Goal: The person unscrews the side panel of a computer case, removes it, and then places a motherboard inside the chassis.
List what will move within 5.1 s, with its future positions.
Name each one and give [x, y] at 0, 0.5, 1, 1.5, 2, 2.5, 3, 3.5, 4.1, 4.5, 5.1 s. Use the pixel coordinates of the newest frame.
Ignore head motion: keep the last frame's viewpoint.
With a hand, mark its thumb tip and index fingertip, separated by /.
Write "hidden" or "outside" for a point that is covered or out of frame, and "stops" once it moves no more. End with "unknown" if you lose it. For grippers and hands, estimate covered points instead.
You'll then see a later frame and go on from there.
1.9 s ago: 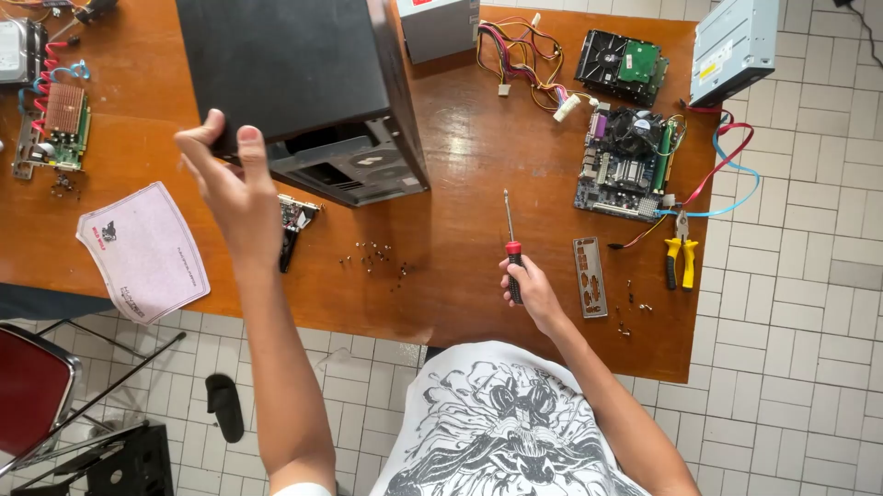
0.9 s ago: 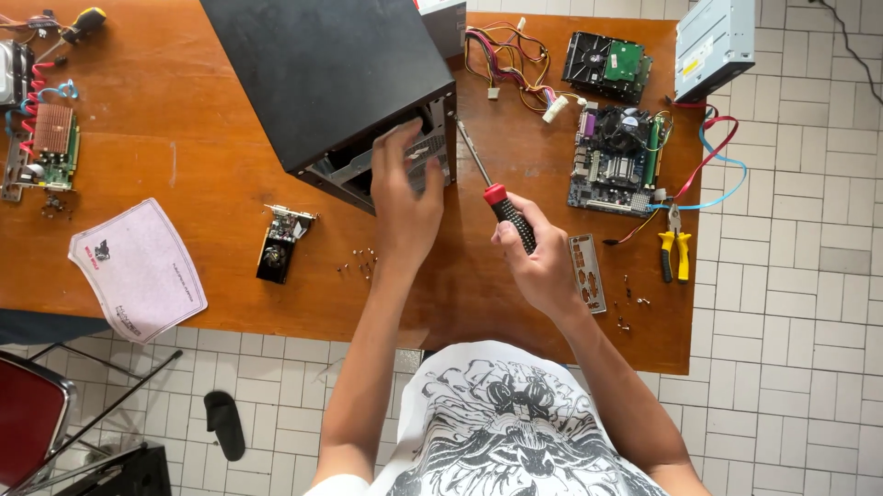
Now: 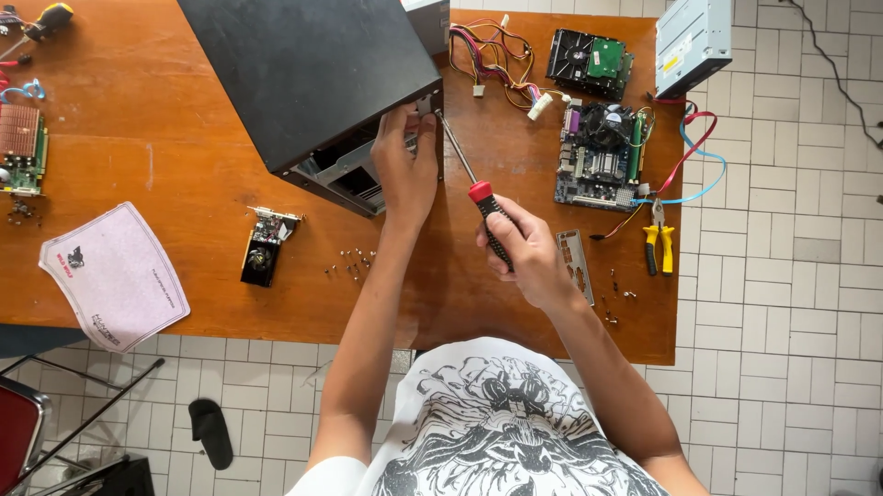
right hand: [493, 218]/[474, 198] [494, 230]/[490, 190] [492, 222]/[484, 198] [504, 222]/[498, 193] [505, 215]/[496, 192] [485, 228]/[493, 190] [496, 223]/[490, 190] [505, 224]/[494, 191] [502, 227]/[483, 197] [480, 236]/[494, 192] [492, 229]/[484, 206]

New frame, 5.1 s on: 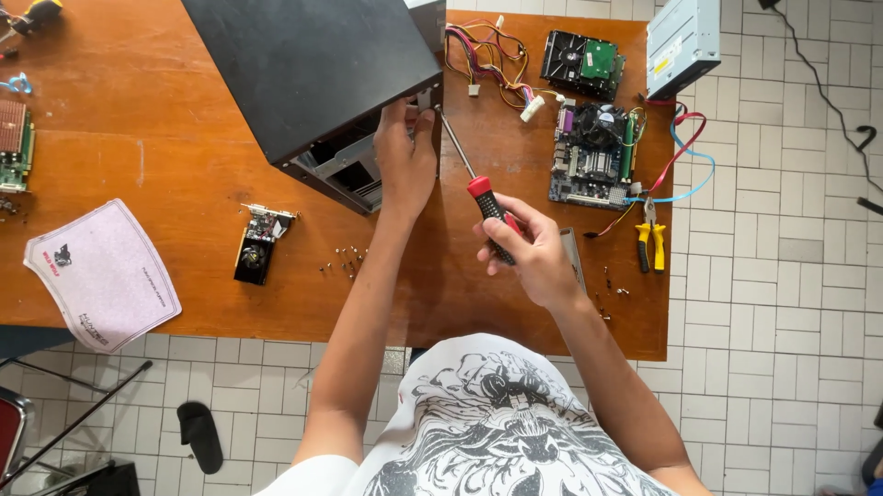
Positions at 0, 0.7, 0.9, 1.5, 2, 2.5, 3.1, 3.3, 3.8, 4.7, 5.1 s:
left hand: [419, 117]/[416, 92] [422, 114]/[419, 101] [422, 115]/[418, 100] [419, 118]/[419, 116] [418, 120]/[419, 118] [418, 119]/[421, 117] [419, 116]/[420, 117] [417, 119]/[420, 117] [417, 119]/[420, 113] [416, 120]/[419, 119] [417, 119]/[420, 112]
right hand: [490, 223]/[481, 200] [506, 217]/[488, 197] [479, 229]/[486, 195] [469, 228]/[483, 198] [490, 223]/[496, 195] [478, 233]/[494, 197] [491, 224]/[490, 198] [477, 229]/[492, 195] [480, 223]/[489, 198] [485, 223]/[479, 202] [488, 226]/[487, 193]

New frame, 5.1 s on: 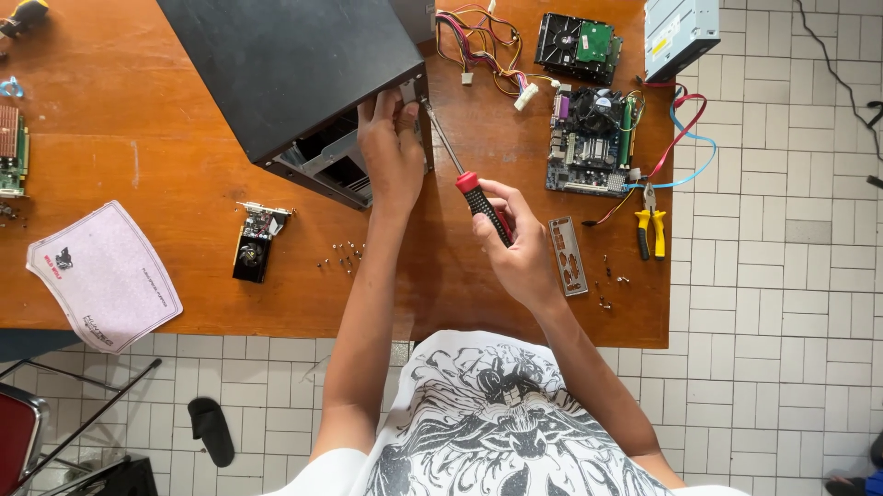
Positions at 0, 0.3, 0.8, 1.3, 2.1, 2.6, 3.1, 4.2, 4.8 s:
red and black screwdriver: [468, 183] [472, 182] [477, 188] [491, 250] [462, 214] stops
left hand: [404, 110]/[407, 103] [407, 108]/[408, 106] [423, 138]/[410, 128] [423, 198]/[423, 185] [347, 242]/[348, 236] [338, 241]/[342, 239] [340, 242]/[343, 238] [365, 246]/[345, 228] [339, 242]/[318, 228]
right hand: [478, 219]/[477, 185] [475, 223]/[481, 187] [483, 225]/[493, 187] [502, 280]/[501, 247] [466, 233]/[464, 221] [465, 227]/[463, 216] stops

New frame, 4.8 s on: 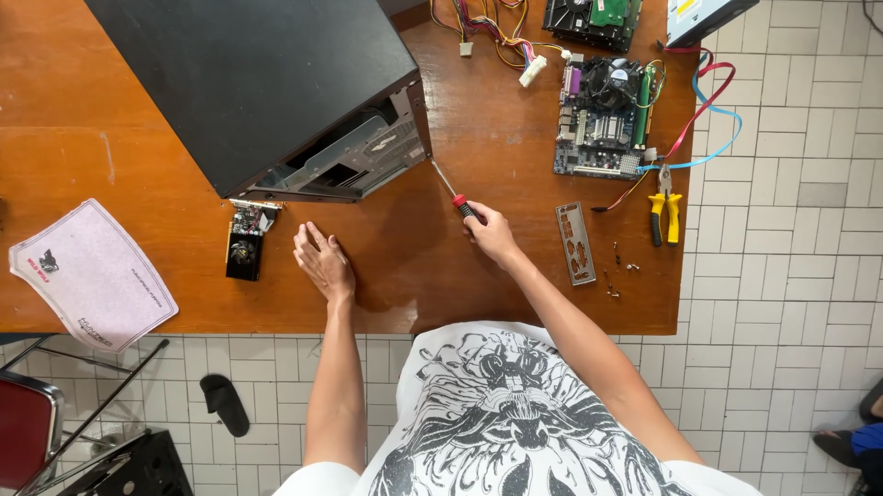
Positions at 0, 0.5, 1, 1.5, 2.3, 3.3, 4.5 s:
left hand: [331, 237]/[308, 222] [322, 238]/[309, 226] [328, 243]/[309, 234] [381, 228]/[378, 228] [456, 196]/[457, 192] [464, 202]/[456, 189] [469, 198]/[460, 189]
right hand: [463, 218]/[462, 204] [471, 213]/[462, 203] [464, 218]/[456, 209] [458, 221]/[461, 203] [470, 212]/[466, 208] [455, 234]/[467, 222] [473, 218]/[470, 219]

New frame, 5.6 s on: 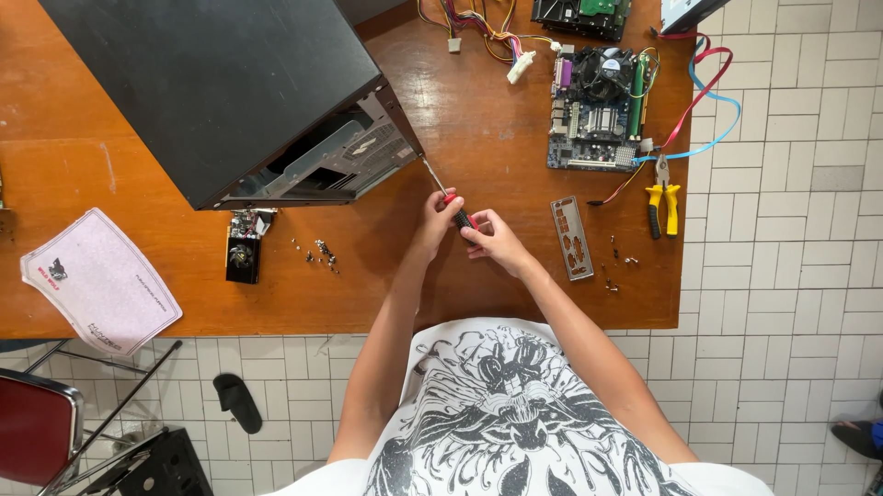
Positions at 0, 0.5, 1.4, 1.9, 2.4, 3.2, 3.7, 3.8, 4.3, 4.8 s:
red and black screwdriver: [451, 198] [449, 199] [454, 198] [454, 197] [455, 198] [459, 203] [480, 240] [486, 243] [506, 248] [506, 253]
left hand: [462, 199]/[455, 189] [461, 199]/[453, 188] [462, 198]/[455, 185] [460, 200]/[453, 183] [459, 202]/[450, 178] [430, 156]/[430, 162] [405, 214]/[410, 217] [395, 228]/[391, 232] [343, 253]/[338, 259] [326, 242]/[318, 247]
right hand: [461, 229]/[468, 220] [459, 232]/[468, 222] [460, 220]/[464, 222] [468, 214]/[465, 219] [465, 217]/[462, 216] [463, 230]/[471, 215] [488, 266]/[494, 250] [494, 270]/[499, 255] [510, 274]/[515, 262] [510, 277]/[517, 266]

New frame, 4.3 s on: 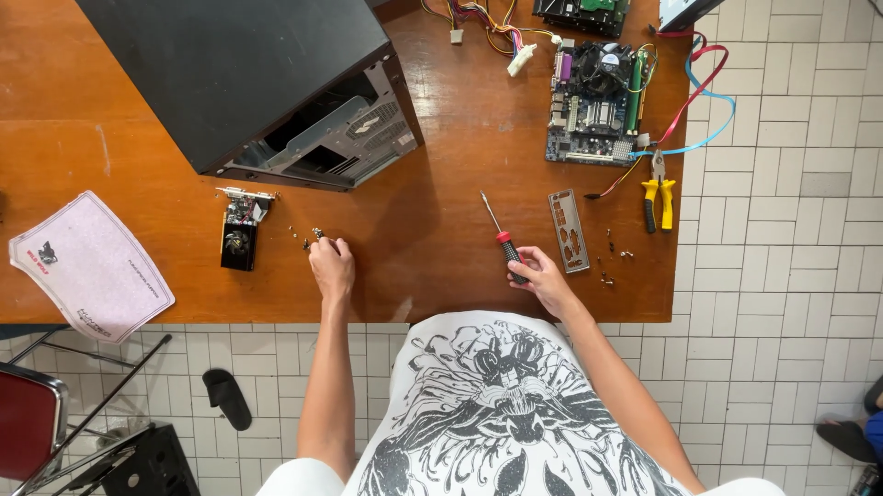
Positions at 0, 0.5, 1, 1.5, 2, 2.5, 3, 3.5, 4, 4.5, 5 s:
black computer case: [244, 80] [244, 80] [244, 80] [244, 80] [244, 80] [244, 80] [244, 80] [238, 58] [237, 59] [255, 65] [235, 44]
red and black screwdriver: [504, 237] [503, 243] [513, 243] [564, 251] [636, 262] [650, 271] [652, 268] [653, 271] [654, 271] [665, 277] [665, 277]
left hand: [340, 241]/[335, 247] [323, 230]/[315, 234] [315, 227]/[308, 235] [316, 227]/[305, 229] [313, 224]/[311, 220] [310, 230]/[303, 222] [397, 185]/[390, 167] [419, 48]/[364, 53] [393, 64]/[373, 61] [403, 119]/[394, 68] [381, 76]/[375, 37]
right hand: [507, 263]/[512, 252] [507, 266]/[513, 256] [512, 271]/[519, 257] [542, 280]/[548, 257] [619, 288]/[639, 273] [642, 295]/[657, 282] [637, 296]/[659, 279] [640, 294]/[659, 282] [639, 292]/[660, 281] [530, 214]/[534, 179] [364, 131]/[382, 45]

